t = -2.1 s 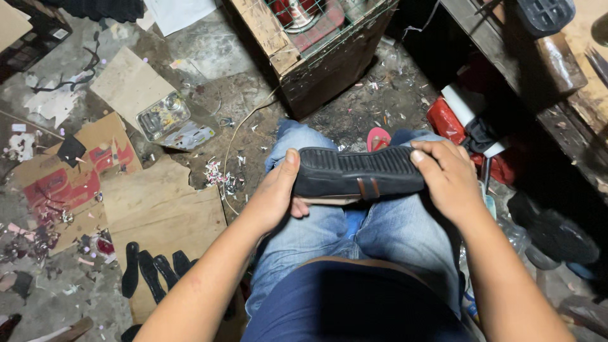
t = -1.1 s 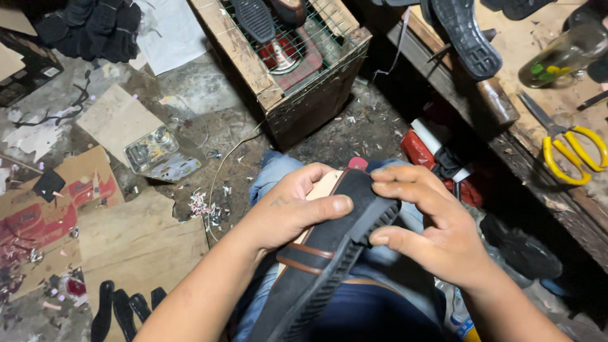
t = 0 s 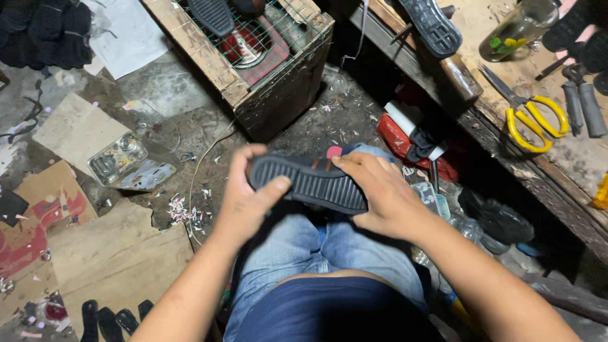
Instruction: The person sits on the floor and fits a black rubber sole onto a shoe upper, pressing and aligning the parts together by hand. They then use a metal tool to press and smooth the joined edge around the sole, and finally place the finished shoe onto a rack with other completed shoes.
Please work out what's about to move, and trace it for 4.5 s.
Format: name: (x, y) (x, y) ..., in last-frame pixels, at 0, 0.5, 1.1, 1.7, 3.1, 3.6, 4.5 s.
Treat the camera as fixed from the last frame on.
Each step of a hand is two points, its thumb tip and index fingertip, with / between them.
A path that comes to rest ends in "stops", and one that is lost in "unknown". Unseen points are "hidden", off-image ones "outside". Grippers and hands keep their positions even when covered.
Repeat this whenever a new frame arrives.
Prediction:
black shoe with brown strap on a wooden last: (310, 184) (318, 183) (297, 143) (287, 126) (299, 175) (301, 173) (315, 172)
cobbler's hammer with wooden handle: (452, 66) hidden hidden hidden (440, 212) (358, 191) (405, 196)
loose black rubber sole: (429, 24) (429, 24) outside outside hidden hidden hidden
left hand: (283, 181)/(265, 152) (278, 185)/(269, 167) (259, 148)/(251, 128) (248, 131)/(243, 115) (259, 170)/(250, 160) (263, 169)/(255, 159) (276, 169)/(269, 157)
right hand: (354, 220)/(338, 161) (427, 65)/(456, 30) outside outside (336, 219)/(341, 205) (363, 224)/(380, 209) (417, 221)/(422, 218)

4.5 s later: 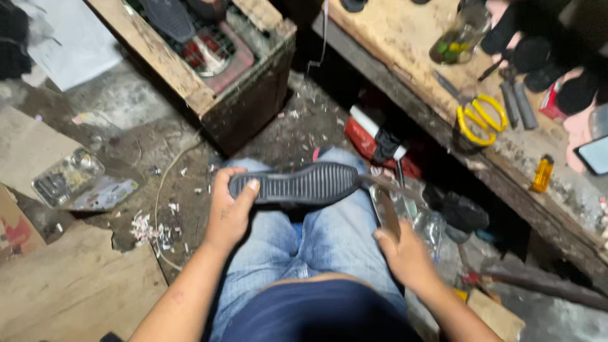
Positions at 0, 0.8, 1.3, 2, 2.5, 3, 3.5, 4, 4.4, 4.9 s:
black shoe with brown strap on a wooden last: (295, 186) (293, 184) (287, 187) (249, 217) (229, 183) (233, 174) (223, 167) (227, 170) (232, 168) (219, 139)
cobbler's hammer with wooden handle: (385, 204) (390, 172) (385, 195) (302, 197) (279, 158) (293, 158) (260, 125) (281, 138) (286, 126) (283, 96)
left hand: (254, 186)/(246, 174) (249, 182)/(244, 167) (258, 215)/(245, 171) (221, 169)/(227, 159) (215, 141)/(219, 138) (218, 131)/(222, 133) (214, 129)/(216, 127) (220, 129)/(221, 126) (223, 126)/(227, 123) (208, 97)/(220, 103)
right hand: (399, 229)/(404, 226) (368, 233)/(371, 235) (363, 227)/(362, 212) (288, 204)/(292, 204) (262, 160)/(274, 173) (276, 161)/(286, 160) (239, 134)/(254, 141) (266, 136)/(276, 151) (268, 140)/(281, 143) (262, 116)/(275, 112)

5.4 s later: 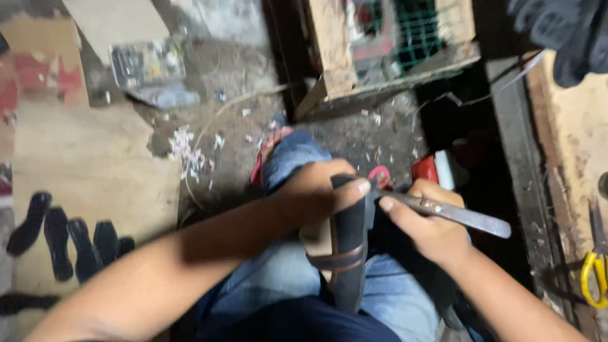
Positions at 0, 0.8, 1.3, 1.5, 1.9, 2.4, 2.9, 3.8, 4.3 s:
black shoe with brown strap on a wooden last: (344, 242) outside outside outside (339, 245) (341, 222) (353, 274) outside (362, 328)
cobbler's hammer with wooden handle: (432, 209) outside outside outside outside (375, 308) (378, 335) outside outside
left hand: (366, 194)/(361, 190) outside outside outside/(299, 323) (321, 285)/(301, 236) (319, 266)/(299, 211) (334, 298)/(313, 252) (368, 295)/(371, 280) (380, 278)/(378, 265)
right hand: (390, 207)/(414, 220) outside outside outside (334, 324)/(347, 335) (338, 289)/(348, 297) (345, 338)/(376, 315) outside outside

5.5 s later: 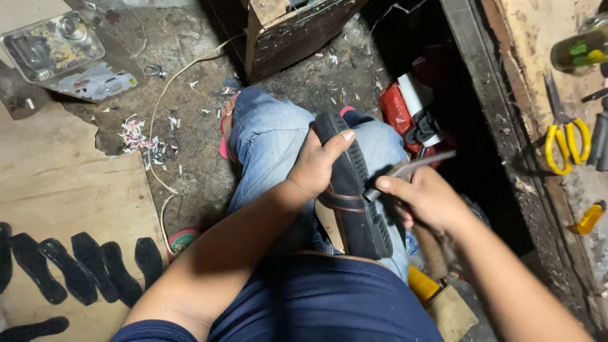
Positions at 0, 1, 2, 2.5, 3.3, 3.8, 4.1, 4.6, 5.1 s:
black shoe with brown strap on a wooden last: (350, 188) (347, 159) (352, 159) (324, 112) (340, 188) (316, 186) (309, 174) (302, 151) (304, 118)
cobbler's hammer with wooden handle: (409, 185) (406, 200) (409, 189) (383, 102) (449, 165) (408, 188) (401, 157) (383, 139) (374, 34)
left hand: (347, 136)/(348, 133) (347, 97)/(356, 111) (338, 91)/(364, 111) (314, 48)/(333, 66) (290, 86)/(339, 115) (324, 94)/(316, 103) (310, 74)/(312, 82) (297, 42)/(305, 72) (297, 15)/(308, 43)
right hand: (374, 180)/(380, 195) (361, 202)/(383, 198) (364, 179)/(389, 180) (338, 103)/(362, 99) (427, 169)/(420, 158) (377, 196)/(388, 180) (378, 160)/(386, 147) (351, 139)/(365, 133) (338, 34)/(349, 36)

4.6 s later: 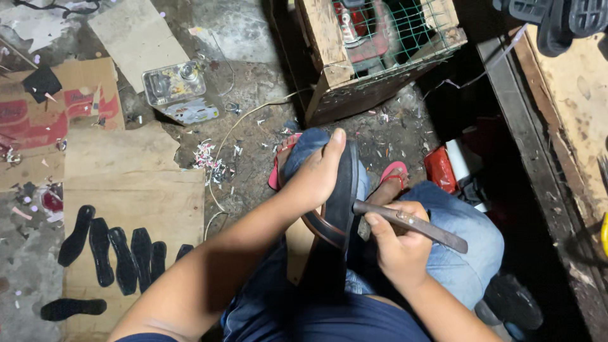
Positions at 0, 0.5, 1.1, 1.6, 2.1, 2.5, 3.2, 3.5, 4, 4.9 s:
black shoe with brown strap on a wooden last: (328, 217) (334, 190) (386, 232) (353, 272) (339, 309) (309, 280) (296, 186) (298, 163) (291, 142) (377, 224)
cobbler's hammer with wooden handle: (403, 222) (405, 133) (461, 259) (486, 327) outside outside (393, 257) (389, 202) (364, 134) (434, 257)
left hand: (338, 131)/(343, 150) (342, 111)/(349, 129) (398, 268)/(409, 182) (387, 309)/(402, 256) outside/(349, 271) (277, 265)/(329, 278) (315, 196)/(290, 171) (316, 179)/(289, 151) (307, 159)/(287, 140) (374, 188)/(348, 162)
right hand: (373, 216)/(387, 213) (373, 129)/(384, 131) (471, 254)/(452, 236) (438, 305)/(471, 298) outside outside (356, 256)/(373, 251) (353, 204)/(367, 203) (335, 142)/(343, 145) (428, 279)/(446, 252)

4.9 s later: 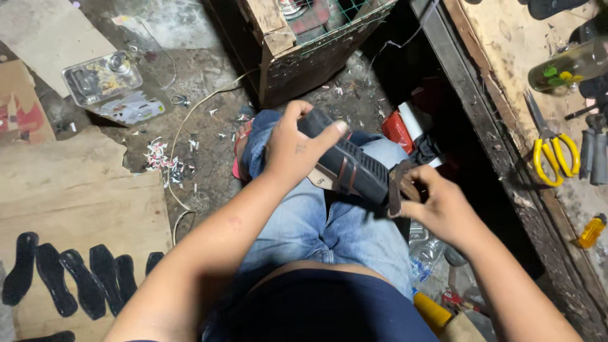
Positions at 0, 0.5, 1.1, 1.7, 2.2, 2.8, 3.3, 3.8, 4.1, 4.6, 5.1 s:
black shoe with brown strap on a wooden last: (348, 163) (359, 146) (351, 126) (385, 200) (321, 196) (300, 125) (294, 98) (297, 95) (298, 99) (317, 149) (378, 236)
cobbler's hammer with wooden handle: (401, 186) (422, 125) (413, 109) (470, 159) (425, 178) (363, 125) (350, 70) (336, 36) (319, 15) (387, 101) (472, 227)
left hand: (340, 129)/(312, 111) (346, 99)/(325, 87) (341, 83)/(319, 71) (360, 202)/(358, 189) (315, 135)/(317, 134) (287, 77)/(289, 79) (288, 58)/(286, 67) (288, 57)/(284, 65) (287, 60)/(286, 65) (273, 60)/(307, 73) (356, 180)/(379, 161)
right hand: (399, 205)/(410, 179) (391, 140)/(394, 138) (379, 125)/(388, 120) (434, 162)/(436, 158) (384, 182)/(395, 177) (328, 125)/(343, 124) (316, 84)/(331, 82) (305, 58)/(315, 55) (286, 41)/(305, 40) (360, 113)/(352, 111) (418, 243)/(429, 223)

